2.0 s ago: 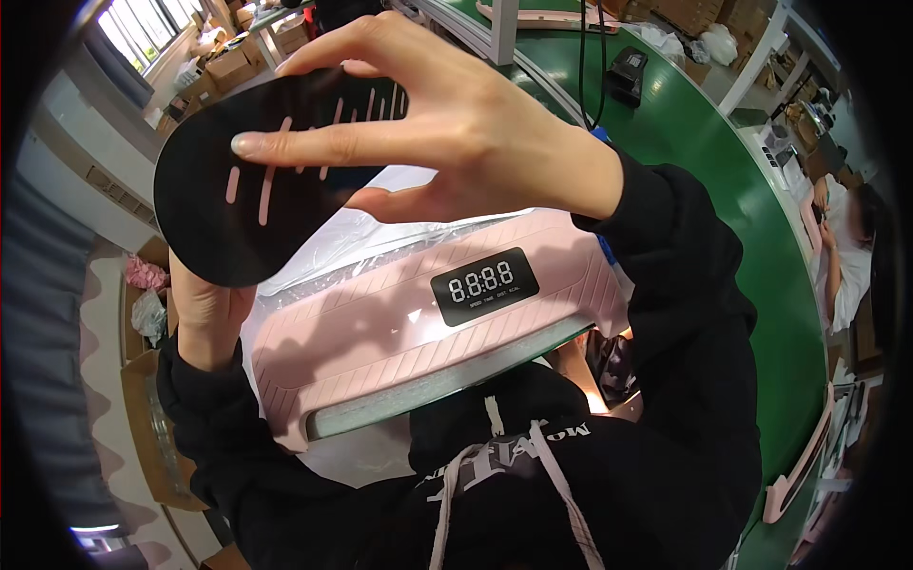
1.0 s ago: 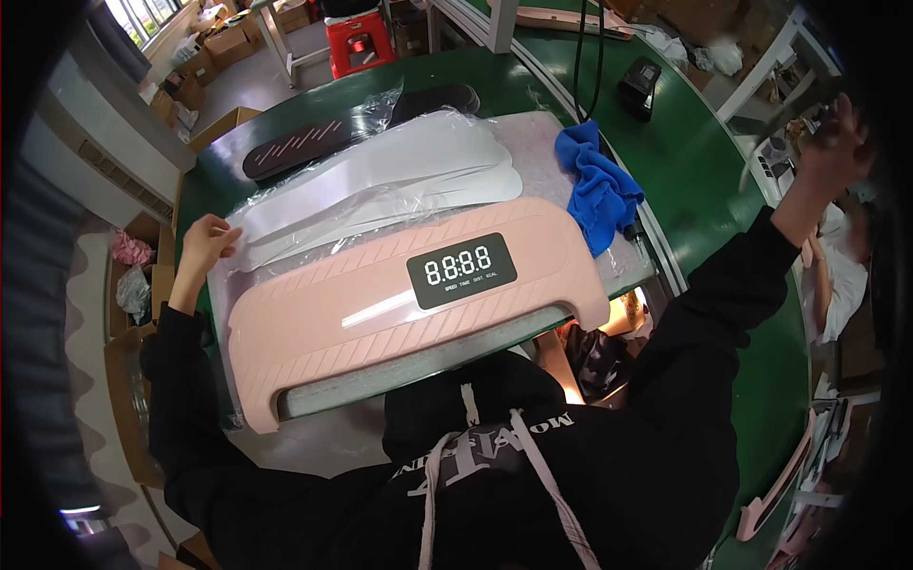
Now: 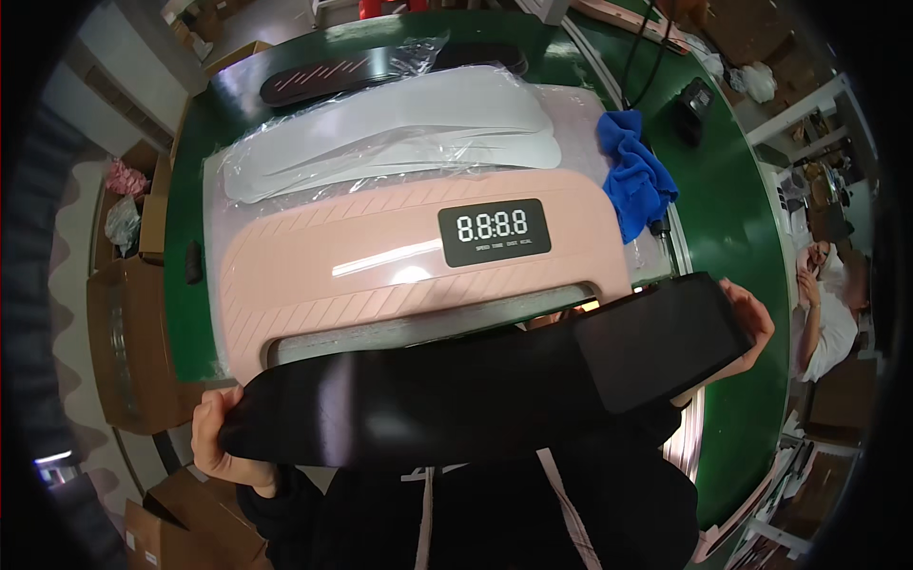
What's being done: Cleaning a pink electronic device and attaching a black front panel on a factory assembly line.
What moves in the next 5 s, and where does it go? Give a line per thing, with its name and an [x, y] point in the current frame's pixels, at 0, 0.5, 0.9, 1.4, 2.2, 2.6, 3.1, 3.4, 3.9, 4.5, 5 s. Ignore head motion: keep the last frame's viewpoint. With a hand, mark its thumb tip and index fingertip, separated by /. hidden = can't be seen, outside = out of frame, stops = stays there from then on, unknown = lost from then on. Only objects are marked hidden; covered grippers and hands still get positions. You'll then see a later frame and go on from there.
black slotted front panel: [492, 392] [408, 299] [420, 278] [473, 288] [486, 289] [487, 289] [471, 310] [432, 295] [417, 252] [446, 258] [422, 271]
left hand: [235, 410]/[223, 389] [219, 325]/[220, 334] [231, 285]/[236, 299] [240, 289]/[239, 299] [236, 290]/[238, 305] [235, 286]/[237, 303] [230, 284]/[239, 302] [227, 286]/[238, 298] [217, 281]/[223, 281] [206, 283]/[206, 274] [184, 280]/[182, 275]
right hand: [747, 309]/[757, 298] [682, 244]/[674, 247] [657, 222]/[644, 227] [693, 229]/[690, 222] [702, 230]/[698, 223] [704, 231]/[702, 223] [702, 237]/[697, 227] [669, 225]/[659, 217] [637, 222]/[631, 229] [617, 225]/[616, 227] [595, 221]/[599, 229]

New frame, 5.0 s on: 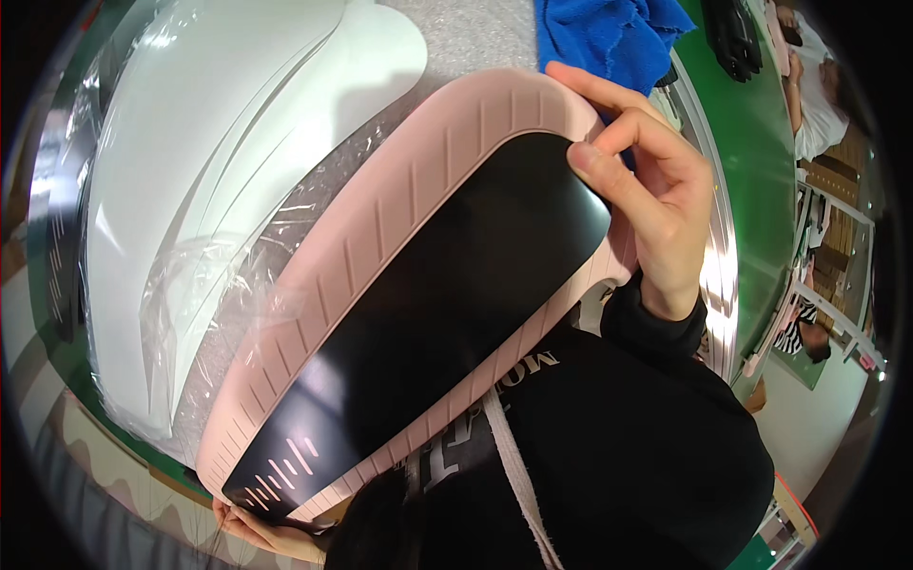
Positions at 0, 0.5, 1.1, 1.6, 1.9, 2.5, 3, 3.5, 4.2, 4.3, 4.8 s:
black slotted front panel: [364, 378] [374, 358] [343, 362] [335, 326] [329, 359] [291, 363] [279, 365] [271, 404] [262, 422] [264, 429] [252, 429]
left hand: [226, 510]/[215, 495] [224, 510]/[212, 496] [225, 505]/[211, 489] [219, 495]/[208, 479] [210, 469]/[200, 455] [211, 458]/[216, 449] [211, 458]/[218, 450] [212, 458]/[222, 452] [213, 458]/[214, 447] [213, 458]/[214, 447] [214, 461]/[222, 455]
right hand: [578, 158]/[590, 168] [569, 168]/[588, 181] [545, 132]/[586, 109] [554, 155]/[596, 100] [350, 107]/[384, 90] [267, 162]/[294, 146] [314, 313]/[334, 304] [213, 319]/[233, 311] [195, 358]/[202, 354] [201, 367]/[216, 367] [177, 360]/[177, 354]

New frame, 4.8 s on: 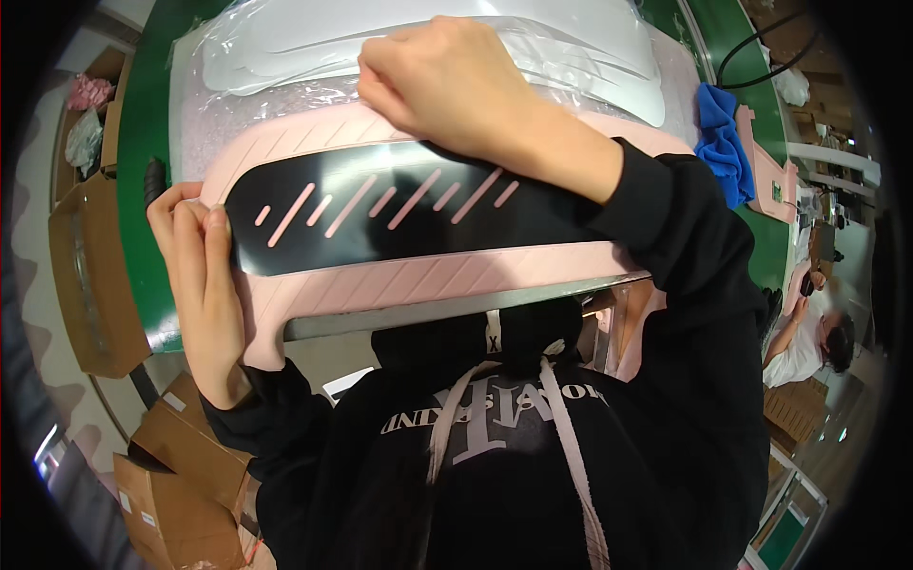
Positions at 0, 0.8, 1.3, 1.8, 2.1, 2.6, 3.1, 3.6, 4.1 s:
black slotted front panel: [506, 197] [456, 214] [482, 184] [406, 235] [400, 174] [419, 233] [471, 193] [471, 193] [488, 197]
left hand: [207, 211]/[218, 221] [231, 213]/[233, 227] [233, 220]/[233, 232] [245, 222]/[236, 222] [155, 244]/[172, 235] [150, 276]/[157, 245] [118, 331]/[111, 293] [378, 264]/[355, 187] [255, 253]/[199, 234]
right hand: [384, 89]/[401, 87] [336, 108]/[353, 110] [291, 190]/[310, 194] [278, 111]/[292, 120] [225, 200]/[229, 203] [248, 134]/[258, 132] [238, 331]/[236, 323] [621, 279]/[650, 302] [702, 223]/[706, 217]

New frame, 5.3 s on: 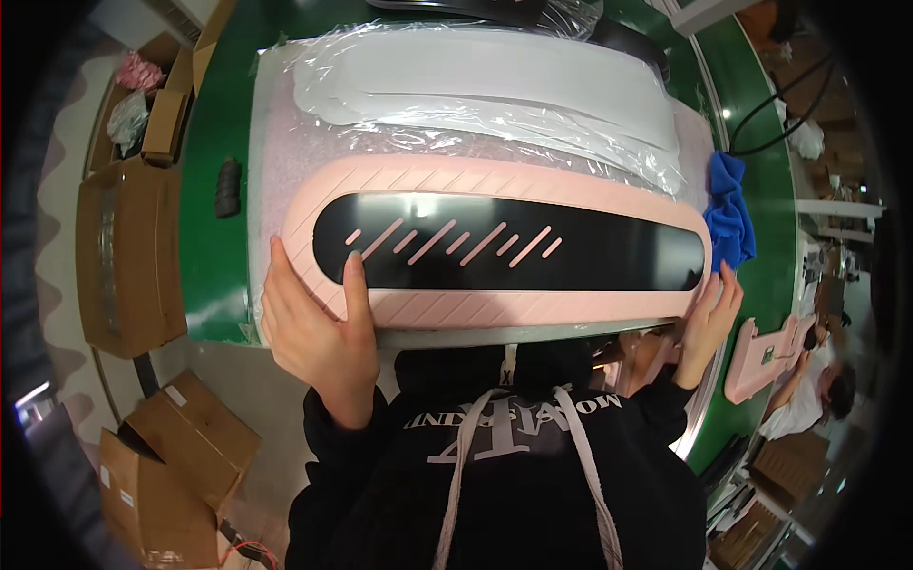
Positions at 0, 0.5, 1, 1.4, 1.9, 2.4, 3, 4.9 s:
pink electronic device housing: [528, 248] [536, 239] [533, 230] [528, 236] [520, 261] stops
left hand: [341, 258]/[276, 238] [336, 269]/[269, 251] [325, 267]/[264, 249] [317, 276]/[278, 247] [337, 275]/[295, 236] [325, 279]/[293, 240] [309, 291]/[281, 250] unknown
right hand: [712, 279]/[720, 264] [704, 285]/[710, 267] [711, 246]/[706, 230] [705, 239]/[707, 227] [490, 311]/[478, 263] [588, 266]/[589, 205] [376, 374]/[350, 289] [364, 235]/[347, 212]

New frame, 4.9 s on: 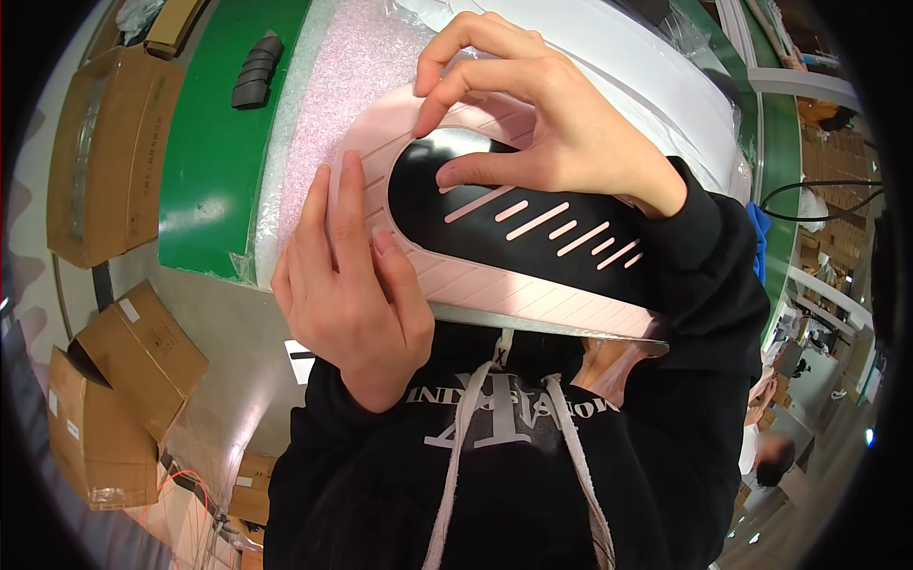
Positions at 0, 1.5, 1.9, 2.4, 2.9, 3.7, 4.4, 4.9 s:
blade with black taped handle: [257, 71] outside [537, 62] [544, 108] [535, 99] [530, 98] [515, 96] [532, 93]
right hand: [452, 175]/[443, 139] [557, 10]/outside [563, 114]/[516, 31] [531, 158]/[525, 89] [475, 143]/[468, 77] [448, 135]/[444, 80] [473, 104]/[469, 63] [480, 109]/[478, 70]

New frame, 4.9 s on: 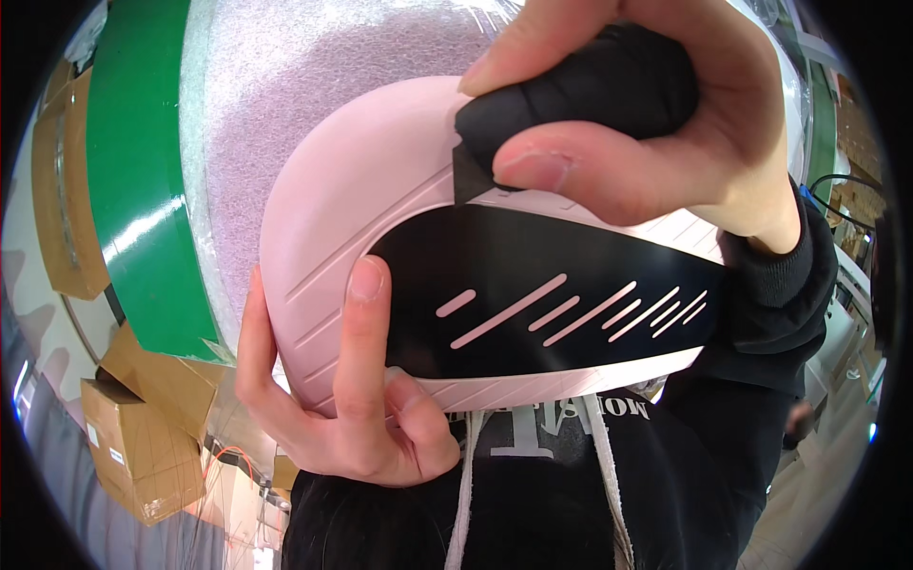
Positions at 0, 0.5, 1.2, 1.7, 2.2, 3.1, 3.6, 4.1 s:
blade with black taped handle: [573, 100] [587, 113] [576, 96] [584, 89] [574, 84] [535, 49] [551, 41] hidden
left hand: [379, 392]/[345, 268] [389, 394]/[377, 270] [385, 390]/[303, 272] unknown
right hand: [455, 131]/[443, 38] [431, 155]/[421, 68] [449, 145]/[450, 70] [450, 143]/[462, 75] [445, 112]/[463, 62] [475, 119]/[494, 67] [490, 116]/[513, 64] unknown

